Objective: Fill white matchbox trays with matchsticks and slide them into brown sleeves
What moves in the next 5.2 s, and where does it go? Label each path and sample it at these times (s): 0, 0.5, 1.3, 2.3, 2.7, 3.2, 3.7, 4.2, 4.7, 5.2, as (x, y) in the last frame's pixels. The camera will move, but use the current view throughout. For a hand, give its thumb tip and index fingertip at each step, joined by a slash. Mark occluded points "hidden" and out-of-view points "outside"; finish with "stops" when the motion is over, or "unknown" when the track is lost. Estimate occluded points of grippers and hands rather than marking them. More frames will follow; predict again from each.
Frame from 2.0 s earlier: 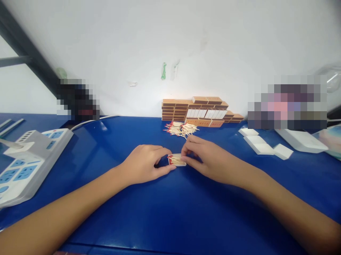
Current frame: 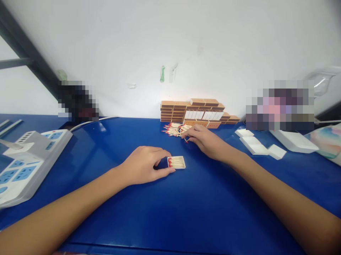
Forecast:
red-tipped matchstick: (185, 140) (187, 142) (170, 161) hidden hidden hidden hidden hidden hidden hidden
red-tipped matchstick: hidden hidden (209, 139) (209, 139) (209, 139) (209, 139) (199, 142) (188, 144) hidden hidden
right hand: (191, 138)/(184, 141) (188, 141)/(189, 144) (171, 162)/(171, 164) (174, 161)/(173, 161) (174, 161)/(177, 164) (174, 161)/(176, 165) (201, 135)/(201, 138) (190, 144)/(192, 148) (181, 150)/(181, 152) (188, 137)/(191, 140)

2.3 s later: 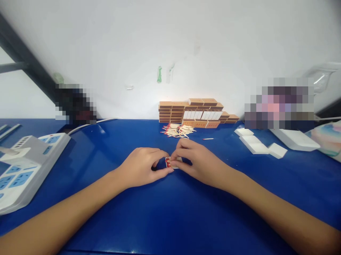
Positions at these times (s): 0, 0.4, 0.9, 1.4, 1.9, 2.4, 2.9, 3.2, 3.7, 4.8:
red-tipped matchstick: (208, 139) (208, 139) (208, 139) (197, 142) (186, 145) hidden hidden hidden hidden hidden
red-tipped matchstick: hidden hidden hidden hidden hidden hidden (180, 136) (180, 137) (181, 147) (171, 151)
right hand: (172, 162)/(172, 163) (172, 163)/(176, 165) (172, 162)/(175, 166) (200, 135)/(200, 138) (189, 145)/(191, 149) (179, 151)/(180, 153) (186, 137)/(189, 140) (187, 137)/(189, 141) (188, 145)/(189, 147) (176, 150)/(178, 157)

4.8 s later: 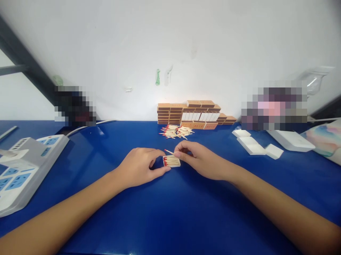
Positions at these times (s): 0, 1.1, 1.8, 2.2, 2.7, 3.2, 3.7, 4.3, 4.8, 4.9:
red-tipped matchstick: (170, 152) (173, 146) (166, 158) hidden hidden hidden hidden hidden hidden hidden
red-tipped matchstick: hidden hidden hidden hidden hidden hidden (180, 134) (174, 159) (172, 162) hidden
right hand: (175, 152)/(176, 158) (176, 147)/(179, 151) (172, 156)/(173, 161) (176, 157)/(178, 161) (170, 162)/(173, 165) (183, 141)/(186, 145) (183, 136)/(187, 139) (180, 156)/(184, 160) (175, 162)/(180, 166) (176, 161)/(181, 165)

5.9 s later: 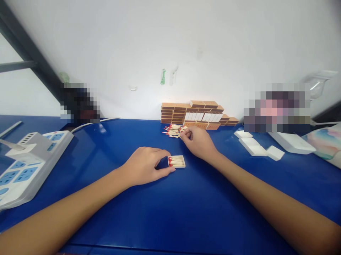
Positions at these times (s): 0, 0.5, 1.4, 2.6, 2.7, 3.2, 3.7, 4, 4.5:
red-tipped matchstick: hidden hidden (178, 138) (175, 137) (175, 137) (177, 140) (176, 151) (173, 157) hidden
right hand: (182, 135)/(184, 139) (182, 137)/(185, 140) (185, 140)/(186, 142) (177, 137)/(179, 139) (178, 137)/(181, 140) (181, 140)/(184, 143) (181, 149)/(183, 153) (178, 156)/(178, 158) (180, 157)/(180, 161)

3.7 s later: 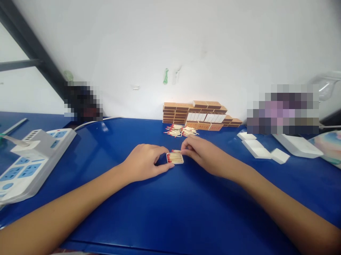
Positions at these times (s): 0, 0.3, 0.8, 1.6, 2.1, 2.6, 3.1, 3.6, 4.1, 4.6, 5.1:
red-tipped matchstick: hidden hidden hidden hidden (181, 134) (171, 153) (175, 155) hidden hidden hidden hidden
right hand: (182, 149)/(184, 153) (178, 156)/(179, 158) (181, 157)/(181, 161) (182, 134)/(177, 132) (183, 135)/(183, 138) (177, 156)/(180, 160) (183, 156)/(183, 159) (178, 158)/(177, 162) (182, 154)/(183, 157) (203, 127)/(204, 132) (224, 123)/(231, 125)

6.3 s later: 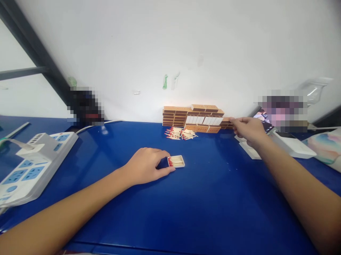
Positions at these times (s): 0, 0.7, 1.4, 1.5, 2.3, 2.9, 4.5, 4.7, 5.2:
white matchbox tray: (176, 161) (171, 143) (171, 145) (171, 146) hidden hidden hidden hidden hidden
brown matchbox sleeve: (228, 120) (184, 137) (182, 140) (180, 140) (173, 149) (180, 101) stops
white matchbox tray: (240, 138) (240, 138) (240, 138) (240, 138) (240, 138) (240, 138) (241, 135) (229, 135) (173, 151)
left hand: (173, 168)/(171, 160) (170, 150)/(166, 143) (171, 154)/(169, 142) (172, 155)/(169, 143) (173, 161)/(172, 142) (178, 108)/(177, 101) (171, 155)/(173, 153) (171, 156)/(172, 153) (174, 160)/(171, 157)
right hand: (229, 118)/(232, 124) (189, 135)/(194, 145) (188, 136)/(187, 136) (187, 137)/(182, 134) (182, 149)/(175, 150) (190, 144)/(195, 147) (234, 136)/(247, 140) (226, 136)/(231, 141) (194, 140)/(198, 146)

